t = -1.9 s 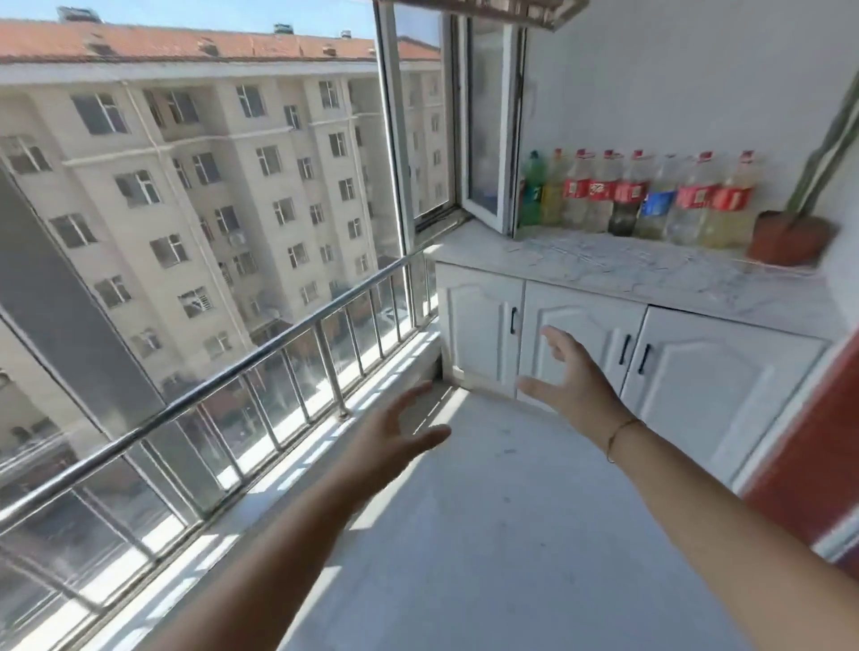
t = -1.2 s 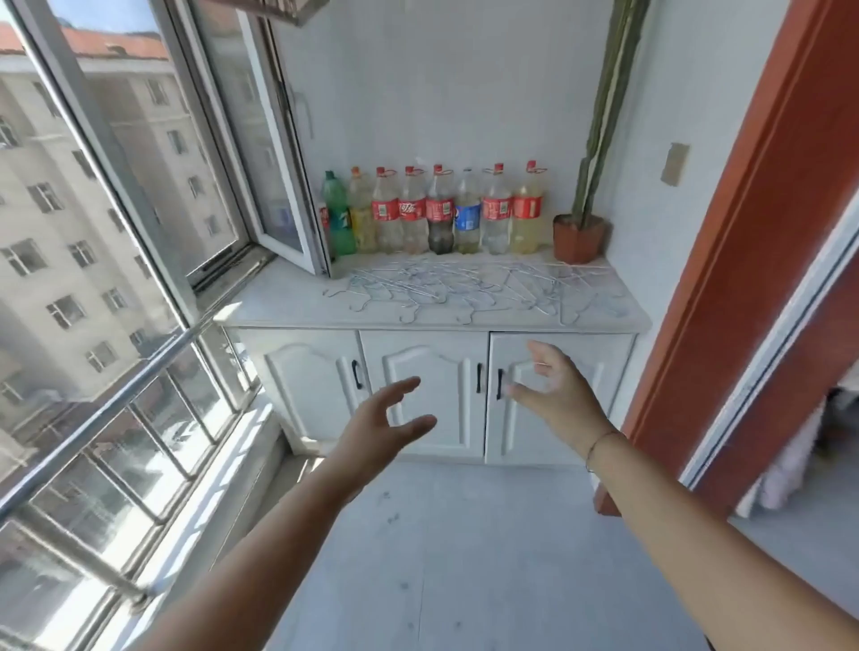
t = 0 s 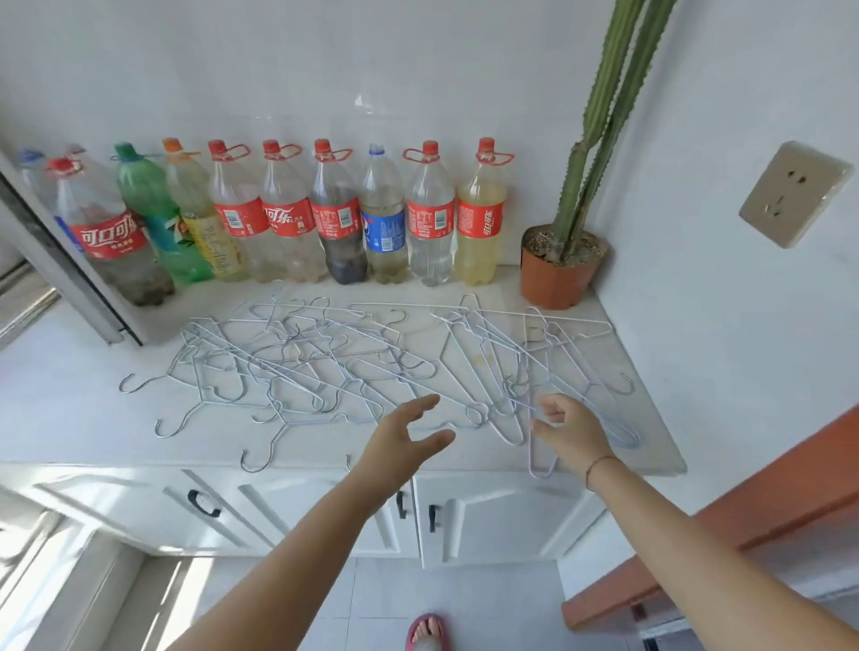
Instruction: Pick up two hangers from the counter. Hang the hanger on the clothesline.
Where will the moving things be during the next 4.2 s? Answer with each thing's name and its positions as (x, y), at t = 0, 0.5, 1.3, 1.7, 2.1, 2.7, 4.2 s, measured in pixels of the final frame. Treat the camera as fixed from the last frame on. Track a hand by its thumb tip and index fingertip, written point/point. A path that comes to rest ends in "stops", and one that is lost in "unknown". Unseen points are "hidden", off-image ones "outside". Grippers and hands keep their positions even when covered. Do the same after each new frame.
light blue wire hanger: (564, 383) (556, 384) (564, 372) (578, 358) (583, 351) (570, 350) outside
gray-blue wire hanger: hidden (549, 383) (549, 383) (549, 383) (563, 374) (549, 381) outside
left hand: (453, 431)/(442, 396) (455, 383)/(451, 362) (544, 384)/(540, 382) (575, 377)/(574, 377) (580, 361)/(581, 364) (533, 334)/(535, 340) outside
right hand: (531, 425)/(535, 405) (530, 411)/(527, 412) (584, 351)/(580, 347) (594, 340)/(589, 336) (597, 332)/(594, 331) (579, 328)/(574, 328) outside

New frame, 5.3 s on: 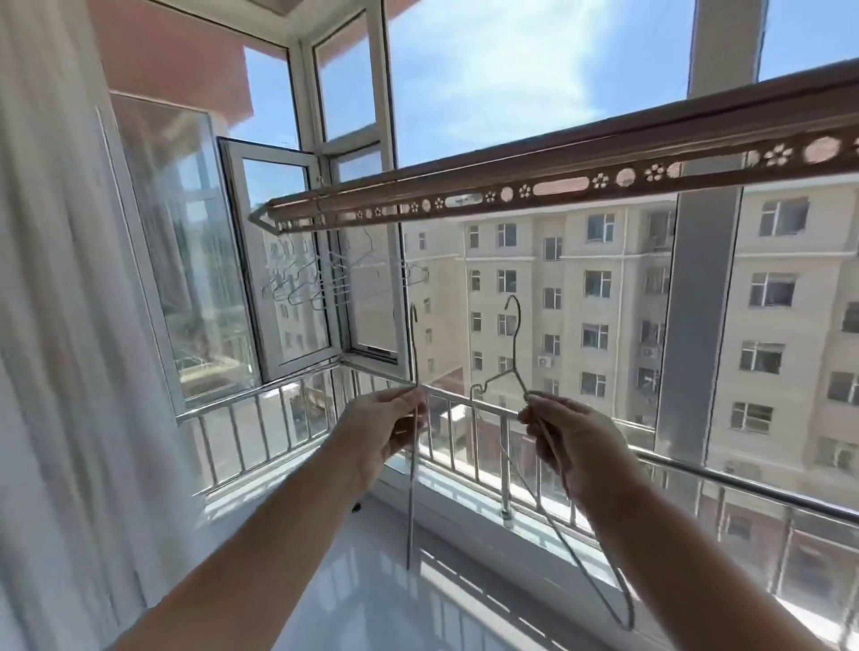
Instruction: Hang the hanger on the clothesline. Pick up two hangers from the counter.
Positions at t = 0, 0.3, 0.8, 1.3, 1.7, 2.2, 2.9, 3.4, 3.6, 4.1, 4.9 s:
light blue wire hanger: (550, 483) (478, 388) (442, 318) (427, 286) (430, 291) (429, 296) (438, 289) hidden hidden hidden hidden
gray-blue wire hanger: (413, 443) (385, 355) (377, 301) (388, 269) (390, 275) (396, 278) (403, 266) hidden hidden hidden hidden
left hand: (420, 398)/(429, 397) (391, 317)/(402, 320) (383, 276)/(392, 280) (394, 243)/(401, 246) (397, 246)/(402, 249) (403, 253)/(407, 257) (422, 344)/(431, 344) (574, 449)/(601, 427) (674, 520)/(709, 487) outside unknown
right hand: (527, 404)/(518, 396) (457, 329)/(453, 325) (431, 273)/(427, 270) (418, 248)/(417, 246) (423, 253)/(420, 251) (426, 255)/(425, 254) (476, 338)/(486, 331) (634, 461)/(687, 433) (744, 543)/(832, 505) outside unknown

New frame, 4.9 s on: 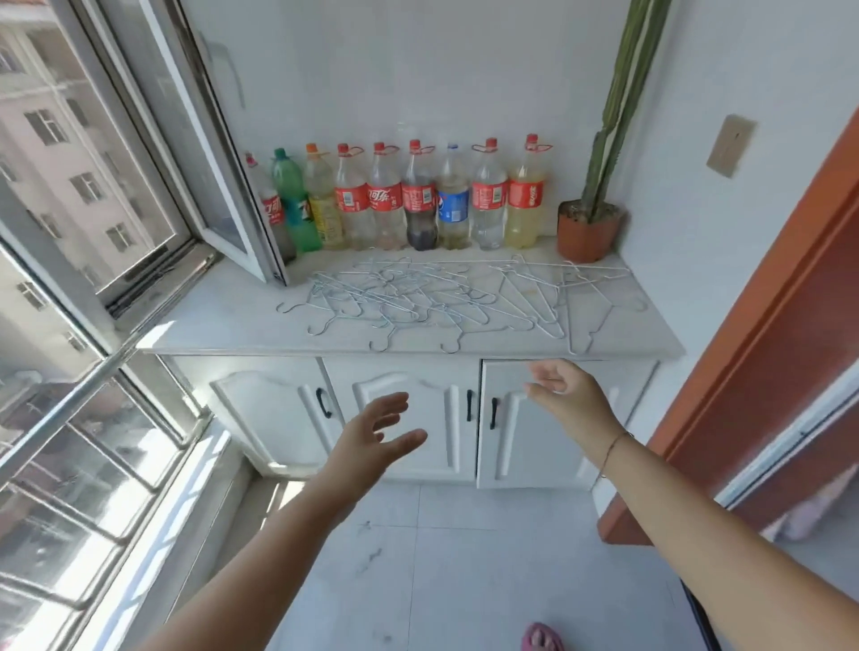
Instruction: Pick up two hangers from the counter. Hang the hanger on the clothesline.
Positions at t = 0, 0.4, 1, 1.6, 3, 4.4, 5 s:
pinkish white wire hanger: (557, 271) (557, 271) (557, 271) (557, 271) (540, 252) (502, 254) (426, 345)
white wire hanger: hidden hidden hidden hidden (500, 219) (428, 253) (349, 381)
left hand: (424, 432)/(411, 394) (486, 330)/(476, 315) (521, 270)/(519, 269) (484, 274)/(481, 270) (486, 219)/(498, 209) (436, 238)/(443, 237) (317, 355)/(330, 340)
right hand: (524, 383)/(526, 366) (577, 317)/(574, 313) (590, 302)/(588, 309) (573, 291)/(578, 283) (564, 254)/(560, 252) (480, 235)/(478, 231) (367, 322)/(360, 320)

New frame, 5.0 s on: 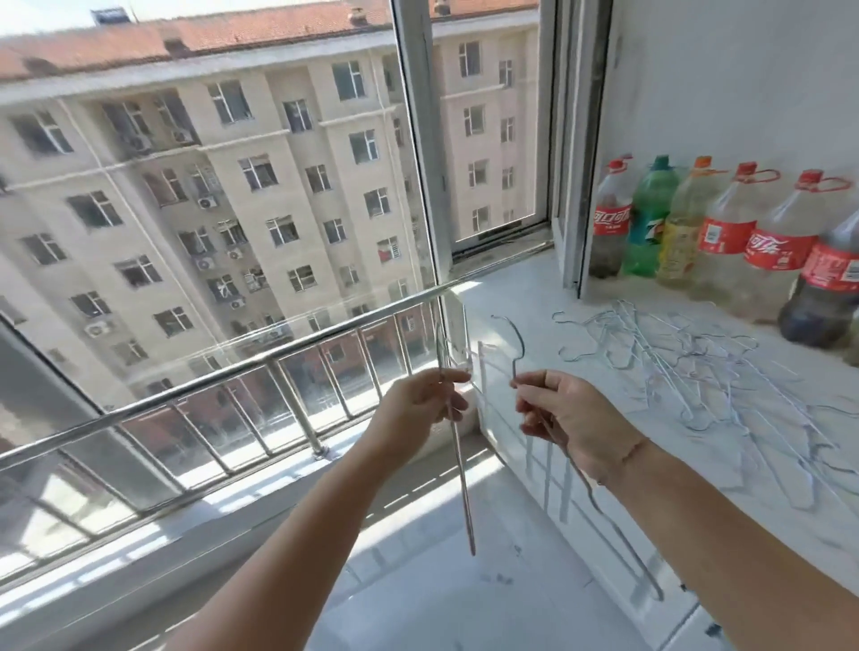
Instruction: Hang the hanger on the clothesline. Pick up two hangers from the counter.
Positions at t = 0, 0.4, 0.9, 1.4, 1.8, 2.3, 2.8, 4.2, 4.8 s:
pinkish white wire hanger: (570, 463) (279, 580) outside outside outside outside outside outside hidden
white wire hanger: (454, 430) (128, 580) outside hidden hidden hidden hidden hidden hidden
left hand: (445, 388)/(468, 382) (123, 516)/(132, 469) outside unknown
right hand: (517, 390)/(510, 384) (195, 489)/(195, 469) outside outside unknown

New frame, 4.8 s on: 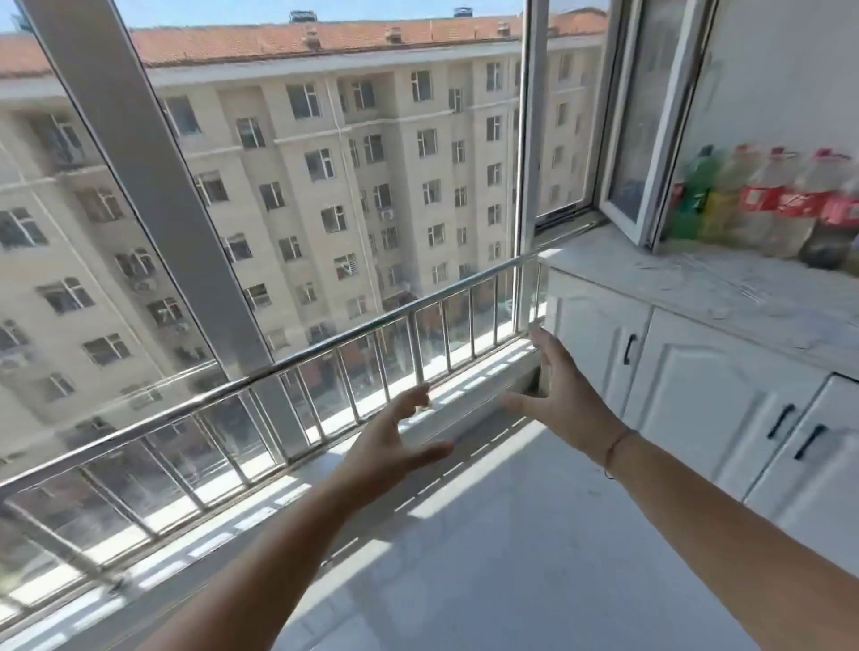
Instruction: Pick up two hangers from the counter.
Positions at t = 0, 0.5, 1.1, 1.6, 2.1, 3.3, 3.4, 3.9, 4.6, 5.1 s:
pale blue wire hanger: hidden hidden (759, 300) (759, 300) (759, 300) (763, 299) (766, 304) (783, 290) (794, 262) (804, 240)
left hand: (460, 449)/(432, 383) (707, 394)/(681, 349) (800, 319)/(790, 298) (803, 282)/(787, 272) (756, 259)/(746, 260) (702, 270)/(703, 269) (703, 271)/(702, 271) (698, 281)/(701, 280) (712, 261)/(715, 261) (723, 239)/(725, 236)
right hand: (496, 395)/(524, 323) (768, 370)/(792, 330) outside outside (819, 268)/(816, 267) (746, 300)/(750, 300) (750, 306)/(754, 306) (770, 292)/(771, 288) (783, 257)/(783, 254) (790, 231)/(791, 229)

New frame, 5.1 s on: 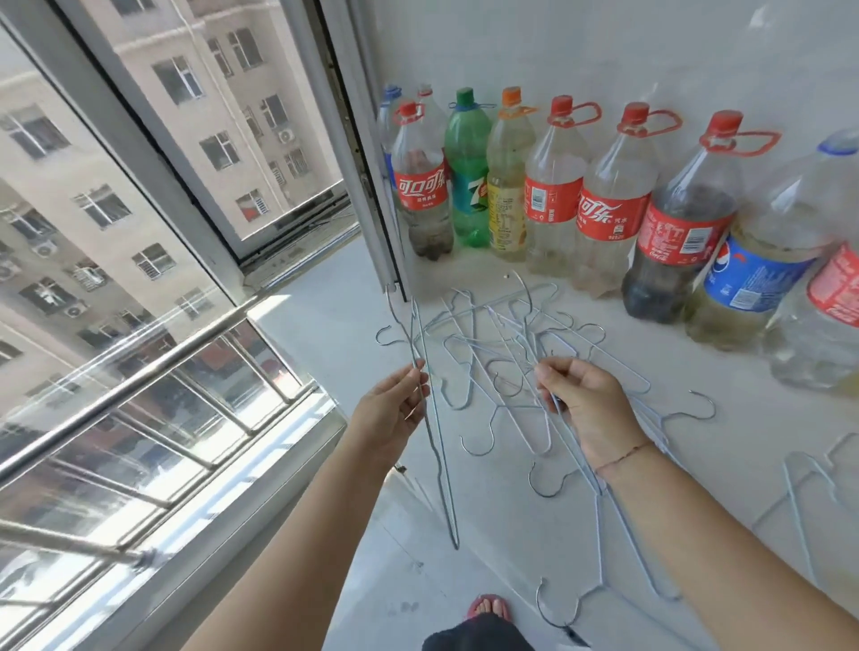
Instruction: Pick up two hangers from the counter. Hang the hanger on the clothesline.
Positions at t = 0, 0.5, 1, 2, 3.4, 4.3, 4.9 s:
pale blue wire hanger: (557, 396) (349, 568) hidden hidden hidden hidden hidden
pale teal wire hanger: (429, 416) (211, 637) hidden hidden hidden hidden hidden
left hand: (421, 375)/(427, 364) (143, 601)/(149, 572) unknown
right hand: (535, 366)/(534, 365) (306, 536)/(297, 530) unknown

